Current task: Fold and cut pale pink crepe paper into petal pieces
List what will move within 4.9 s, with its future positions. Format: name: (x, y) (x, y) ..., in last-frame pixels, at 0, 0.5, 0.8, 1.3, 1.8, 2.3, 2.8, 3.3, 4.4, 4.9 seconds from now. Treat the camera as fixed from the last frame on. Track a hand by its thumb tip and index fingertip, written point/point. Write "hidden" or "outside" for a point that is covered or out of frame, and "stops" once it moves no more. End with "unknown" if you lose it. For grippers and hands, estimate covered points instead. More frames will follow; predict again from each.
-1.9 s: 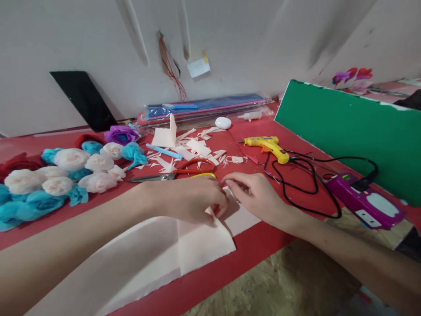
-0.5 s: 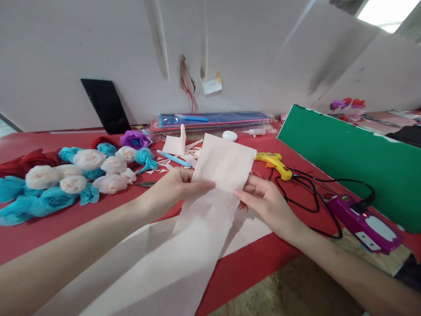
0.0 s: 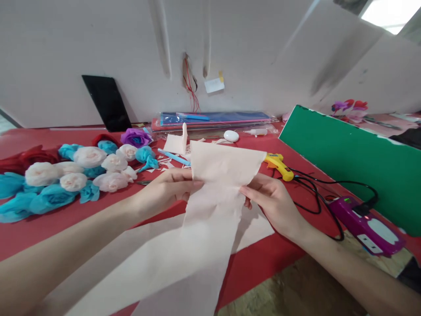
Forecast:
pale pink crepe paper strip: (214, 206) (210, 224) (209, 232) (203, 223) (204, 208) (208, 222) (209, 223) (209, 223) (217, 245) (218, 250)
left hand: (207, 189)/(207, 191) (200, 187)/(213, 187) (196, 180)/(214, 185) (210, 189)/(212, 166) (212, 195)/(212, 193) (215, 211)/(218, 207) (214, 213)/(214, 211) (215, 212)/(213, 210) (221, 234)/(215, 234) (223, 241)/(222, 240)
right hand: (239, 189)/(237, 189) (245, 192)/(235, 189) (246, 193)/(235, 190) (243, 189)/(233, 186) (248, 180)/(238, 174) (239, 183)/(242, 200) (240, 185)/(237, 195) (237, 188)/(260, 206) (234, 190)/(234, 206) (234, 189)/(235, 207)

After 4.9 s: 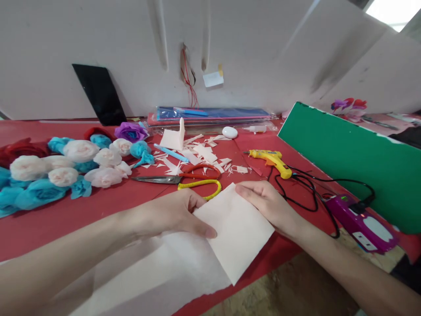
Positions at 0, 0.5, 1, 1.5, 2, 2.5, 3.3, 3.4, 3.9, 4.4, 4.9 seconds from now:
pale pink crepe paper strip: (214, 248) (215, 253) (215, 241) (213, 224) (212, 224) (209, 235) (212, 231) (212, 231) (207, 228) (194, 204) (208, 204)
left hand: (219, 239)/(218, 237) (220, 245)/(218, 242) (223, 231)/(220, 229) (220, 215)/(219, 213) (217, 210)/(218, 210) (217, 219)/(216, 219) (221, 203)/(219, 174) (219, 199)/(218, 182) (215, 191)/(220, 195) (197, 167)/(201, 168) (205, 182)/(208, 164)
right hand: (232, 186)/(232, 204) (231, 189)/(226, 189) (238, 178)/(237, 180) (240, 184)/(243, 189) (238, 191)/(234, 182) (242, 206)/(227, 172) (242, 179)/(230, 183) (242, 181)/(228, 185) (241, 183)/(227, 187) (246, 179)/(239, 192) (228, 193)/(225, 194)

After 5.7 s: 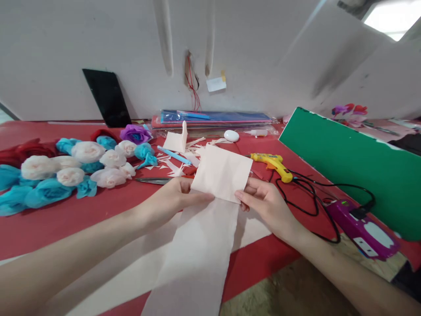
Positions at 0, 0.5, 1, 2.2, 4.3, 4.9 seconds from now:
pale pink crepe paper strip: (212, 204) (216, 203) (216, 215) (209, 242) (237, 246) (232, 255)
left hand: (219, 198)/(218, 200) (215, 192)/(212, 205) (209, 190)/(214, 189) (212, 196)/(217, 197) (208, 208)/(213, 222) (218, 206)/(211, 219)
right hand: (233, 194)/(232, 193) (234, 196)/(230, 194) (238, 194)/(241, 204) (246, 199)/(227, 207) (232, 194)/(232, 202) (227, 202)/(228, 210)

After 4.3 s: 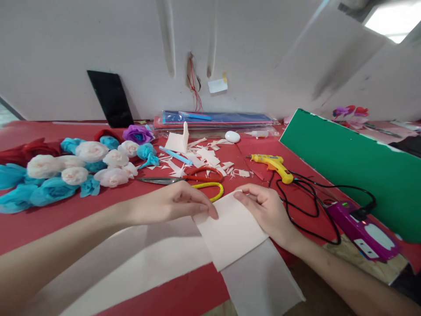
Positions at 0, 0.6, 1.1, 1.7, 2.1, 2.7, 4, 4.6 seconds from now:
pale pink crepe paper strip: (238, 246) (232, 254) (223, 261) (219, 256) (223, 262) (227, 235) (226, 207) (219, 223)
left hand: (209, 208)/(214, 221) (220, 206)/(213, 219) (228, 219)/(199, 230) (226, 216)/(197, 229) (226, 221)/(200, 232) (213, 203)/(198, 214) (213, 192)/(217, 193) (206, 185)/(216, 195)
right hand: (233, 194)/(233, 202) (228, 202)/(229, 210) (222, 215)/(230, 229) (239, 189)/(242, 203) (220, 215)/(224, 223) (235, 187)/(237, 194) (241, 195)/(235, 195) (249, 196)/(238, 201)

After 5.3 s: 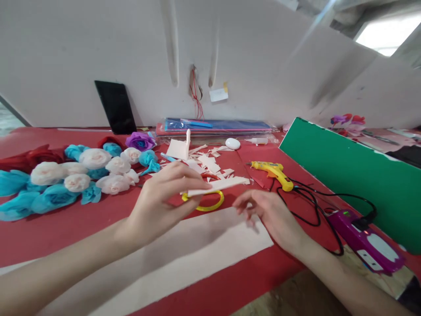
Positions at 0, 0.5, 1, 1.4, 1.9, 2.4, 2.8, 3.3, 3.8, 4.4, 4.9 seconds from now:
pale pink crepe paper strip: (217, 186) (229, 198) (221, 208) (221, 211) (217, 234) (214, 232) (212, 211) (211, 256) (194, 234) (204, 240) (205, 236)
small folded pale pink crepe paper stack: (180, 147) (180, 147) (180, 147) (180, 147) (180, 147) (180, 147) (180, 147) (180, 147) (180, 147) (188, 135) (183, 147)
left hand: (202, 191)/(210, 192) (192, 211)/(231, 223) (220, 195)/(221, 196) (218, 192)/(218, 205) (226, 221)/(225, 230) (225, 218)/(223, 225) (220, 201)/(217, 212) (224, 222)/(218, 235) (211, 204)/(207, 212) (202, 149)/(201, 143) (184, 151)/(182, 146)
right hand: (246, 192)/(235, 210) (235, 215)/(236, 253) (237, 217)/(232, 251) (243, 211)/(247, 247) (242, 210)/(248, 247) (236, 201)/(244, 227) (236, 200)/(235, 214) (226, 240)/(243, 250) (231, 221)/(227, 226) (219, 234)/(240, 239) (219, 236)/(240, 241)

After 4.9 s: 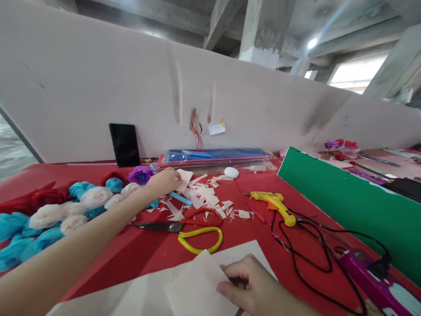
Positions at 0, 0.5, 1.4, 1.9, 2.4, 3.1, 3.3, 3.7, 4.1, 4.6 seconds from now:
pale pink crepe paper strip: (201, 290) (198, 290) (228, 230) (227, 236) (235, 227) (226, 226) (225, 232) (222, 227) (225, 231) (225, 233)
small folded pale pink crepe paper stack: (182, 180) (182, 180) (197, 221) (203, 236) (211, 243) (217, 257) (226, 278) (233, 256) (231, 276) (214, 292)
left hand: (183, 183)/(182, 178) (187, 175)/(186, 171) (204, 216)/(207, 215) (208, 226)/(210, 224) (212, 247)/(208, 238) (217, 266)/(210, 233) (218, 275)/(219, 236) (213, 256)/(216, 237) (224, 274)/(221, 240) (228, 314)/(235, 255)
right hand: (217, 289)/(240, 295) (217, 291)/(238, 301) (228, 243)/(224, 247) (234, 248)/(241, 239) (221, 262)/(217, 253) (222, 269)/(218, 253) (227, 273)/(231, 262) (232, 272)/(236, 253) (235, 270)/(231, 254) (227, 271)/(224, 251)

